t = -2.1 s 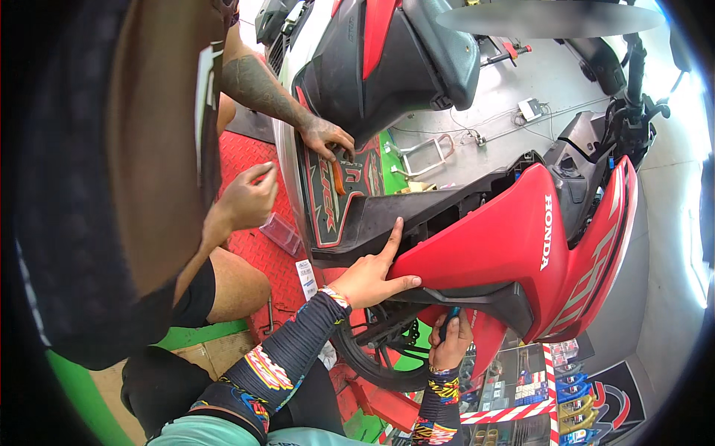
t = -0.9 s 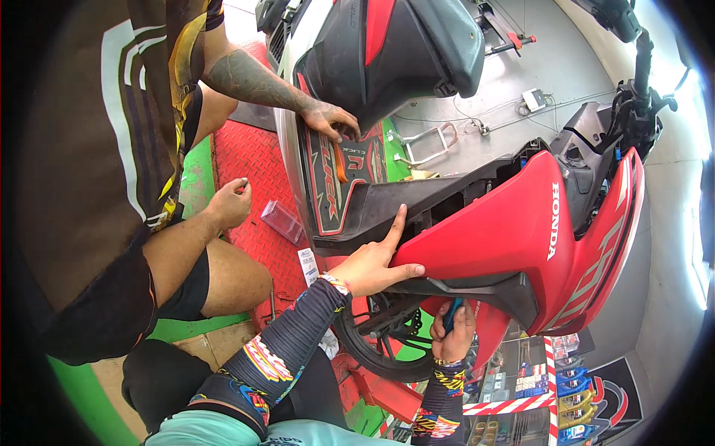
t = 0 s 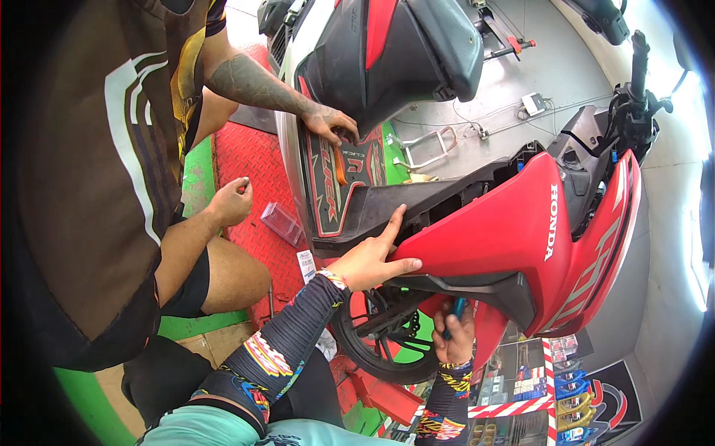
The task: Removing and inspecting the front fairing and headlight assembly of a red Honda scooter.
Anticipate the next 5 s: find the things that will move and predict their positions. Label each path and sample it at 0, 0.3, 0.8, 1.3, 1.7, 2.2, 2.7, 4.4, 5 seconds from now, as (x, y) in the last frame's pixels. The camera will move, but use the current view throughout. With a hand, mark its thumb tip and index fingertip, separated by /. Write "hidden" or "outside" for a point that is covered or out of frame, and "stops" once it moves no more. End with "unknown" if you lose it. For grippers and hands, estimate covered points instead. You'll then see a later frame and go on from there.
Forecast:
left hand: (421, 264)/(394, 208) (415, 219)/(405, 204) (476, 186)/(482, 161) (478, 189)/(485, 163) (482, 189)/(489, 163) (482, 188)/(488, 167) (479, 189)/(486, 167) (466, 177)/(469, 158) (472, 200)/(464, 189)
right hand: (459, 308)/(455, 302) (458, 310)/(453, 310) (467, 309)/(450, 311) (454, 316)/(461, 313) (458, 315)/(462, 305) (461, 311)/(454, 308) (474, 311)/(454, 302) (444, 306)/(457, 297) (444, 303)/(444, 298)

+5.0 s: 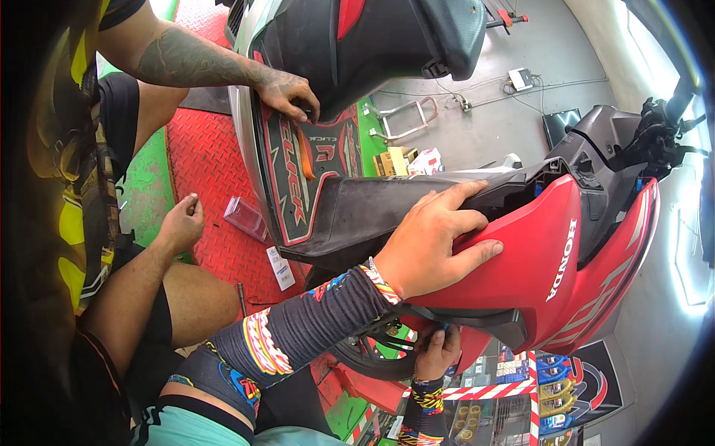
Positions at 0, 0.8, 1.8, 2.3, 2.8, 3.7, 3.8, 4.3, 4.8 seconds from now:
blue-handled screwdriver: (442, 328) (440, 324) (396, 292) (385, 298) (423, 347) (452, 366) (448, 364) (437, 351) (460, 340)
left hand: (492, 251)/(480, 231) (486, 252)/(478, 223) (395, 279)/(423, 169) (356, 261)/(379, 208) (370, 282)/(432, 234) (370, 296)/(422, 244) (371, 295)/(423, 240) (416, 318)/(472, 284) (487, 337)/(488, 273)
right hand: (440, 330)/(439, 321) (441, 326)/(430, 324) (390, 305)/(404, 284) (369, 318)/(394, 289) (405, 364)/(421, 335) (439, 383)/(444, 363) (432, 384)/(439, 361) (431, 369)/(441, 350) (445, 352)/(461, 338)

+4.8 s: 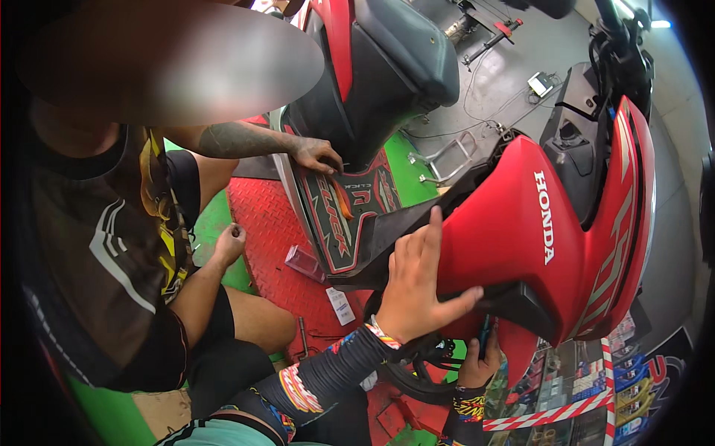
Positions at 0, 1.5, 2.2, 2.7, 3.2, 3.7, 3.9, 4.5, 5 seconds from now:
left hand: (474, 292)/(445, 221) (491, 262)/(468, 208) (484, 251)/(460, 198) (480, 246)/(456, 195) (478, 242)/(452, 191) (471, 234)/(447, 190) (442, 187)/(441, 149) (452, 195)/(455, 160) (451, 194)/(456, 159)
right hand: (471, 342)/(489, 326) (498, 326)/(488, 337) (491, 323)/(489, 327) (490, 321)/(488, 325) (491, 319)/(485, 327) (494, 320)/(487, 329) (494, 318)/(488, 329) (485, 325)/(486, 317) (492, 323)/(490, 315)

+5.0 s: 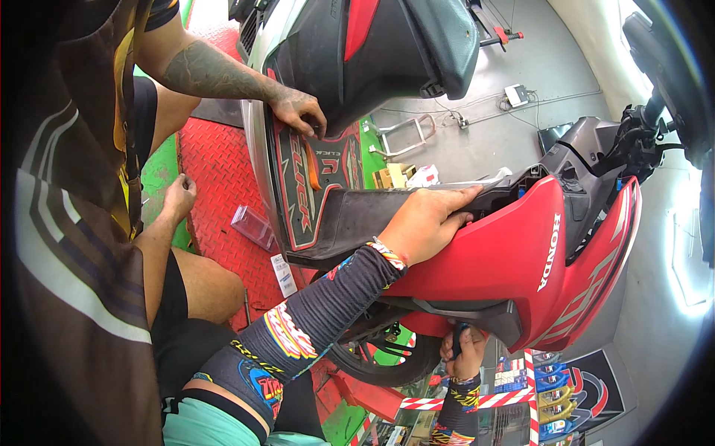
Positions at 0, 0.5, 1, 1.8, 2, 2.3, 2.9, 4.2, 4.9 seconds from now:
right hand: (462, 333)/(457, 323) (455, 329)/(454, 328) (463, 328)/(458, 330) (460, 328)/(452, 329) (446, 330)/(453, 326) (455, 328)/(457, 330) (446, 332)/(459, 325) (459, 330)/(457, 322) (458, 330)/(451, 326)

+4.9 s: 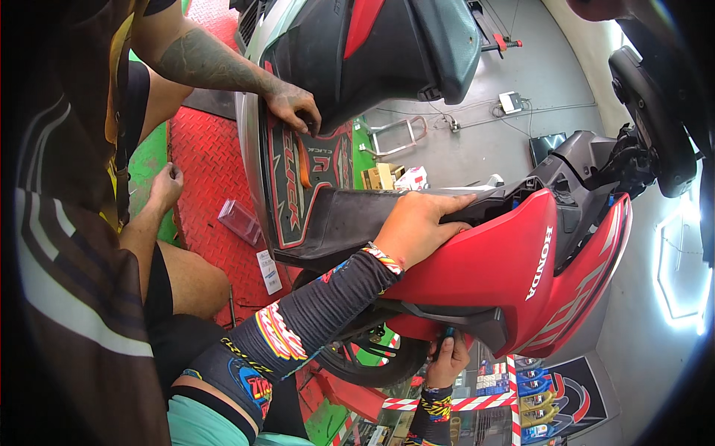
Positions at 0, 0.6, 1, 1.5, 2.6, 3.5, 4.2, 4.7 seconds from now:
blue-handled screwdriver: (449, 332) (450, 330) (451, 329) (448, 327) (430, 318) (270, 371) (292, 379) (312, 386)
left hand: (463, 226)/(471, 193) (460, 225)/(469, 192) (461, 224)/(469, 191) (457, 225)/(456, 209) (437, 199)/(441, 174) (329, 251)/(315, 196) (284, 315)/(293, 282) (322, 242)/(331, 195)
right hand: (447, 338)/(439, 334) (453, 335)/(440, 335) (451, 333)/(441, 336) (446, 332)/(443, 329) (432, 330)/(426, 325) (276, 382)/(282, 379) (311, 337)/(314, 327) (264, 314)/(266, 301)

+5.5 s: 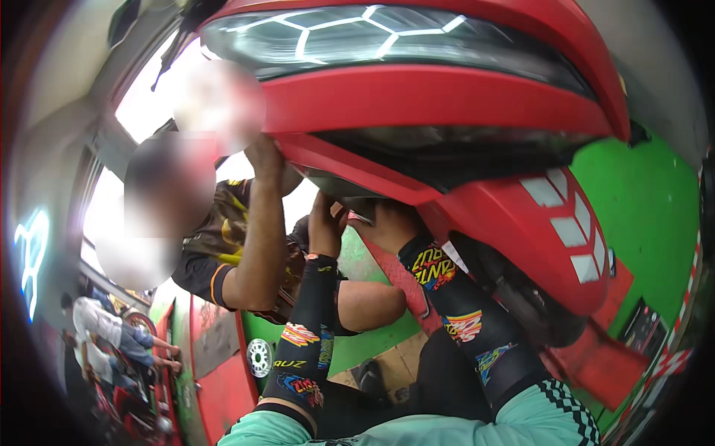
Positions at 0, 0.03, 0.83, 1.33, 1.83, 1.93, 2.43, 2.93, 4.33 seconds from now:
left hand: (331, 199)/(329, 185) (334, 199)/(328, 184) (378, 204)/(373, 188) (403, 203)/(401, 193) (399, 204)/(392, 188) (398, 206)/(394, 189) (400, 208)/(416, 190) (399, 198)/(403, 181) (281, 79)/(282, 70)
right hand: (353, 222)/(367, 189) (352, 221)/(366, 189) (384, 212)/(396, 193) (389, 193)/(403, 177) (403, 189)/(411, 171) (405, 187)/(417, 170) (409, 198)/(416, 170) (437, 186)/(422, 163) outside

